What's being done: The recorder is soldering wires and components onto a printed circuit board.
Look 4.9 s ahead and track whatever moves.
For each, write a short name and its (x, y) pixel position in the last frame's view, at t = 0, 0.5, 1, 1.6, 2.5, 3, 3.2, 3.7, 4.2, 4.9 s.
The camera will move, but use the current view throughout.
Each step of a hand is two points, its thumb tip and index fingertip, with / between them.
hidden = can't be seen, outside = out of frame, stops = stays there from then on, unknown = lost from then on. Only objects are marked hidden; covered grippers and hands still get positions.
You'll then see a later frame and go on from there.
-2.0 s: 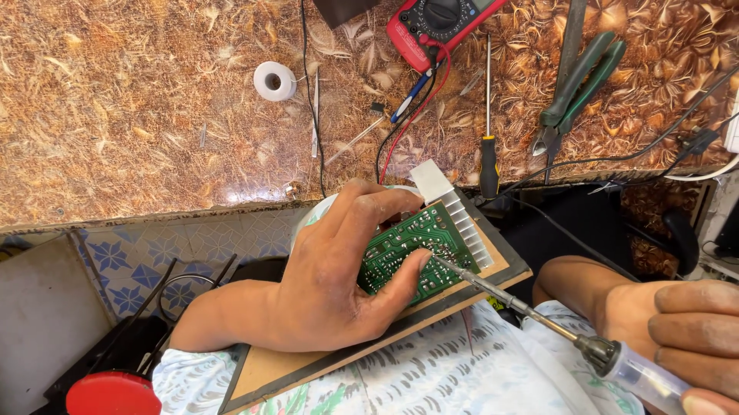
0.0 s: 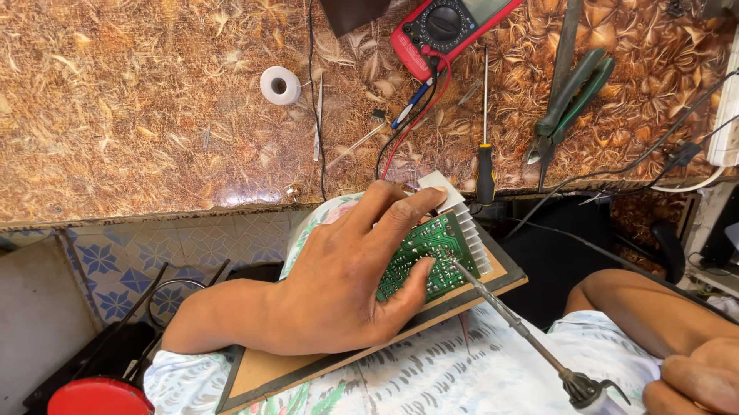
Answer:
soldering iron: hidden hidden (544, 379) (538, 375) (538, 377) (584, 368) (602, 365) (641, 357) (568, 341) (565, 337)
green circuit board with heatsink on wooden panel: (423, 263) (424, 263) (420, 260) (418, 259) (417, 260) (416, 260) (415, 257) (419, 249) (415, 247) (413, 246)
left hand: (422, 270)/(437, 193) (427, 265)/(434, 195) (427, 265)/(438, 186) (422, 264)/(435, 185) (422, 264)/(433, 187) (417, 263)/(428, 187) (416, 259)/(424, 182) (414, 253)/(422, 175) stops

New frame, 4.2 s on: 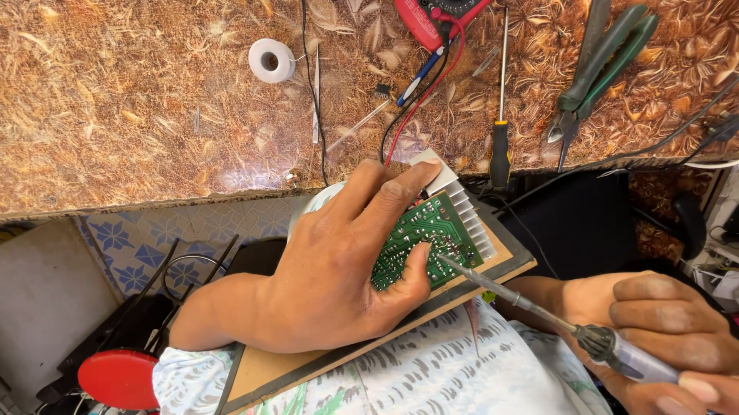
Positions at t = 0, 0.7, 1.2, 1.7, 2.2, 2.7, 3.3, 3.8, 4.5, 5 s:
soldering iron: (590, 339) (587, 333) (583, 331) (582, 333) (593, 329) (588, 328) stops
right hand: (675, 394)/(643, 359) (688, 401)/(639, 355) (677, 394)/(627, 351) (671, 393)/(623, 349) (702, 391)/(657, 351) (692, 392)/(649, 350) (697, 383)/(652, 351) (694, 384)/(652, 349) (690, 383)/(651, 348) (694, 385)/(645, 346)

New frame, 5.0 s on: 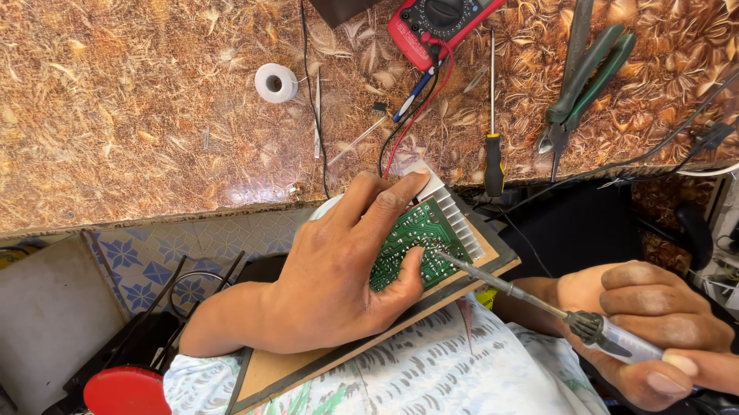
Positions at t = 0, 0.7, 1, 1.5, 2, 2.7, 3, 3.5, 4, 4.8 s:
soldering iron: (581, 325) (596, 317) (609, 311) (615, 308) (617, 303) (615, 277) (613, 275) (611, 268) (607, 267) (613, 270)
left hand: (416, 256)/(419, 174) (418, 257)/(421, 173) (420, 262)/(422, 176) (417, 266)/(419, 181) (414, 265)/(418, 180) (396, 263)/(414, 243) (397, 262)/(418, 242) (397, 267)/(434, 253) (387, 266)/(430, 235) (390, 267)/(426, 241)
right hand: (683, 381)/(638, 345) (697, 376)/(661, 333) (705, 368)/(667, 325) (714, 352)/(683, 317) (718, 342)/(685, 313) (715, 319)/(661, 294) (710, 316)/(659, 293) (712, 315)/(662, 284) (706, 308)/(655, 281) (709, 317)/(657, 282)

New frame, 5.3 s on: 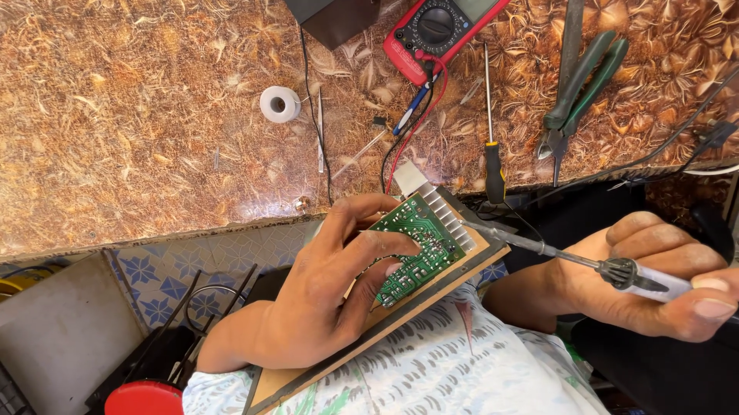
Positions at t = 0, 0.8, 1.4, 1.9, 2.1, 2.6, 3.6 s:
soldering iron: (614, 271) (623, 272) (625, 270) (625, 270) (625, 268) (622, 267) (613, 237)
green circuit board with heatsink on wooden panel: (408, 248) (411, 256) (410, 258) (409, 256) (409, 256) (408, 256) (411, 267)
left hand: (386, 264)/(407, 246) (388, 274)/(399, 256) (391, 279)/(394, 260) (390, 278)/(393, 258) (392, 278)/(392, 259) (390, 282)/(389, 260) (395, 293)/(390, 269)
right hand: (716, 299)/(679, 272) (719, 296)/(677, 281) (721, 294)/(677, 283) (723, 292)/(680, 278) (717, 290)/(678, 276) (712, 285)/(676, 272) (721, 258)/(669, 237)

